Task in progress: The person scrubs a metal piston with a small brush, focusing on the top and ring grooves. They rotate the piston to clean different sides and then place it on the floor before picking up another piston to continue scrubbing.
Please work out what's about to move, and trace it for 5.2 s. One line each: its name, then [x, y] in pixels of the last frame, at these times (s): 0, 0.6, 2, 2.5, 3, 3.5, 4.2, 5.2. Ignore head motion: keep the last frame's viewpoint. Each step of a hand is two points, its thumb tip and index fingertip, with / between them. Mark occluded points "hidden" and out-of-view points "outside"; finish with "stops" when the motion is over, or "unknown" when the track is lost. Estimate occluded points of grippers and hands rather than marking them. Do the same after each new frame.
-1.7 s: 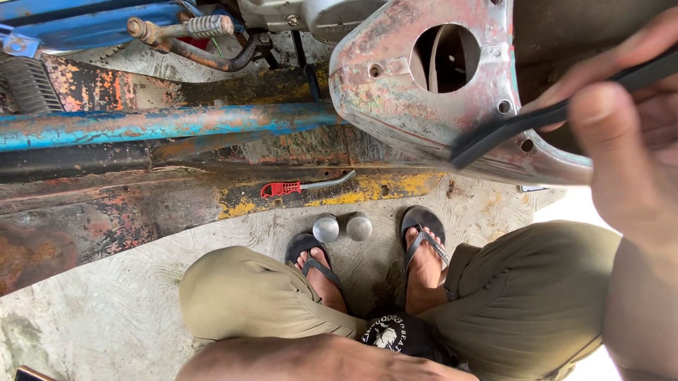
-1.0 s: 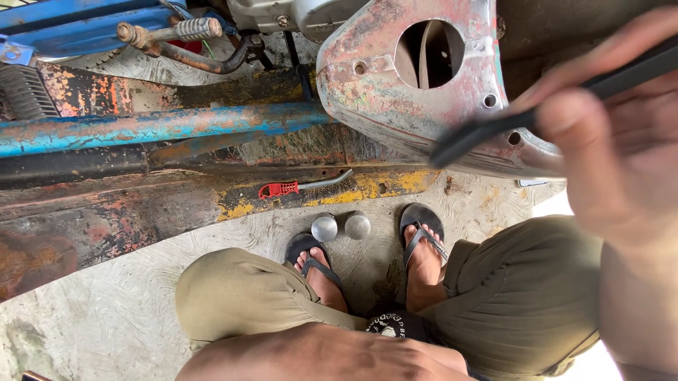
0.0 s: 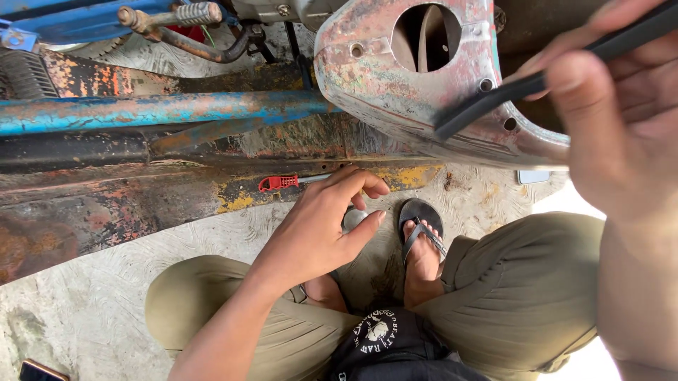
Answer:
black wire brush: [551, 77] [531, 93] [645, 184] [624, 213] outside [578, 266] [599, 239] [614, 245]
gray metal piston: [354, 219] [354, 219] [444, 285] [428, 281] [476, 269] [416, 262] [421, 253] [425, 260]
left hand: [377, 215]/[382, 198] [347, 198]/[347, 170] [431, 331]/[468, 243] [391, 337]/[446, 203] [444, 278]/[520, 181] [447, 351]/[418, 198] [463, 324]/[403, 189] [464, 336]/[398, 200]
right hand: [554, 59]/[589, 28] [493, 104]/[530, 70] outside outside outside [658, 270]/[660, 191] outside/[632, 213] outside/[638, 224]

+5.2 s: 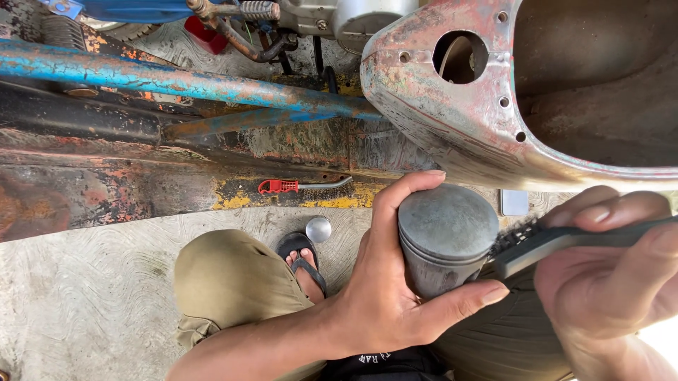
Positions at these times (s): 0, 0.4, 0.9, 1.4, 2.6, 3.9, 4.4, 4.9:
black wire brush: [604, 238] [589, 248] [622, 229] [605, 224] [596, 242] [633, 215] [613, 216] [607, 212]
gray metal piston: [446, 239] [448, 231] [457, 233] [452, 239] [441, 224] [453, 224] [449, 230] [441, 225]
left hand: [490, 292]/[435, 177] [490, 282]/[433, 171] [491, 293]/[456, 158] [499, 299]/[475, 186] [497, 271]/[428, 166] [467, 271]/[434, 162] [502, 289]/[463, 178] [501, 281]/[438, 169]
right hand: outside/[622, 224] [662, 242]/[641, 227] outside/[642, 217] [664, 208]/[649, 172] [666, 243]/[667, 201] outside/[619, 217] outside/[669, 170] [668, 203]/[662, 165]

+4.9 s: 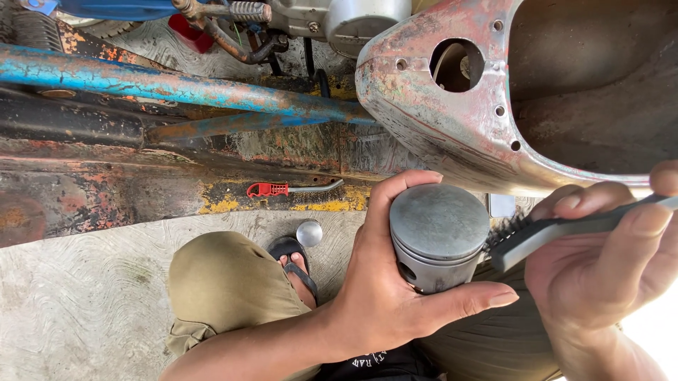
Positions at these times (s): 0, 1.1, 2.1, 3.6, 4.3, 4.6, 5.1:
black wire brush: [599, 222] [599, 231] [599, 234] [615, 223] [602, 240] [587, 249] [613, 236]
left hand: [501, 298]/[435, 180] [498, 300]/[428, 174] [499, 299]/[416, 171] [502, 298]/[434, 174] [505, 295]/[431, 177] [504, 293]/[430, 176] [505, 300]/[424, 173]
right hand: [659, 215]/[651, 176] [667, 231]/[662, 184] [674, 236]/[665, 188] outside/[624, 216] outside [666, 251]/outside outside/[636, 225]

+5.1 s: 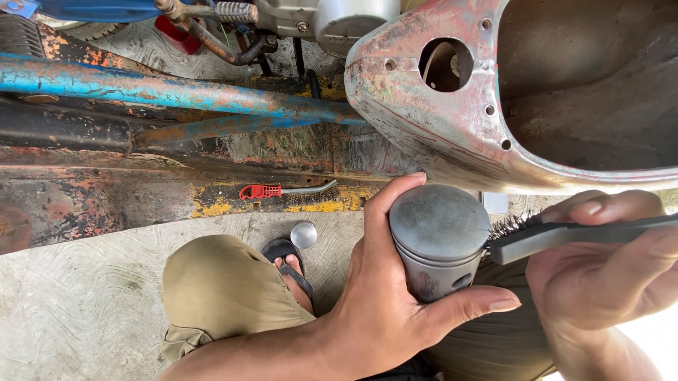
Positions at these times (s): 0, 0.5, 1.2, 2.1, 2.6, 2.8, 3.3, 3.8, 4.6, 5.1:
black wire brush: [604, 233] [589, 240] [593, 232] [627, 223] [614, 217] [607, 231] [618, 223] [609, 231] [595, 243] [622, 229]
gray metal piston: [439, 240] [437, 235] [436, 232] [452, 228] [451, 248] [448, 241] [448, 242] [447, 239] stops
left hand: [498, 302]/[415, 174] [497, 297]/[411, 172] [494, 291]/[409, 169] [474, 280]/[427, 170] [489, 303]/[469, 200] [488, 292]/[466, 198] [495, 294]/[456, 191] [498, 296]/[451, 189] [499, 289]/[443, 182] [496, 294]/[442, 178]
right hand: [675, 236]/[626, 221] [667, 241]/outside [659, 235]/[631, 224] outside/[608, 227] [677, 209]/[662, 174] [677, 230]/[670, 184] outside/[661, 182] [677, 231]/[633, 219] [675, 243]/[677, 209] outside/[671, 178]

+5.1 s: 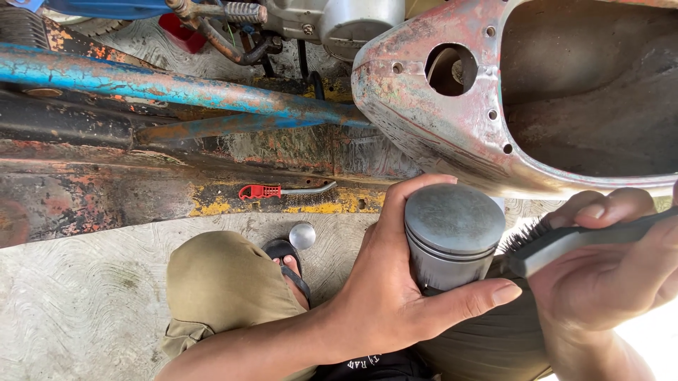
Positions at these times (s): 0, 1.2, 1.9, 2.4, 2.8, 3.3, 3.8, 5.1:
black wire brush: [620, 234] [612, 224] [603, 245] [617, 231] [588, 258] [580, 267] [614, 234] [580, 275]
gray metal piston: [452, 236] [459, 242] [453, 234] [455, 240] [446, 230] [444, 225] [451, 236] [441, 225]
left hand: [502, 292]/[449, 179] [503, 301]/[460, 186] [505, 290]/[444, 179] [505, 299]/[458, 188] [498, 279]/[429, 177] [491, 267]/[420, 173] [503, 300]/[441, 189] [488, 266]/[414, 176]
right hand: outside/[668, 186] [667, 217]/[654, 186] [677, 244]/[634, 220] outside/[673, 190] [661, 272]/outside [611, 256]/[595, 261] outside/[600, 242] [603, 268]/[589, 273]

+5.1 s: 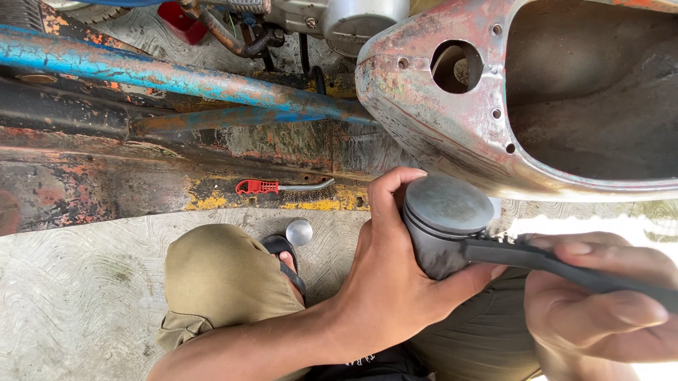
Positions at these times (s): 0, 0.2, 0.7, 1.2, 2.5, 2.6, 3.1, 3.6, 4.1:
black wire brush: [583, 277] [599, 269] [578, 283] [585, 279] [588, 245] [577, 249] [570, 268] [592, 280] [583, 292]
gray metal piston: [446, 224] [447, 227] [446, 227] [448, 229] [458, 233] [457, 232] [459, 237] [467, 244] [465, 239]
left hand: [493, 266]/[419, 175] [496, 270]/[422, 177] [486, 267]/[421, 181] [487, 271]/[424, 182] [480, 279]/[441, 177] [481, 271]/[441, 175] [471, 271]/[432, 178] [466, 271]/[440, 188] [451, 279]/[438, 184]
right hand: [607, 271]/[591, 276] [592, 260]/[669, 298] [568, 230]/[675, 251] [611, 244]/[608, 246] [643, 233]/[628, 197] [624, 236]/[617, 201] [608, 263]/[602, 230] [661, 287]/[660, 218] [658, 304]/[660, 256]

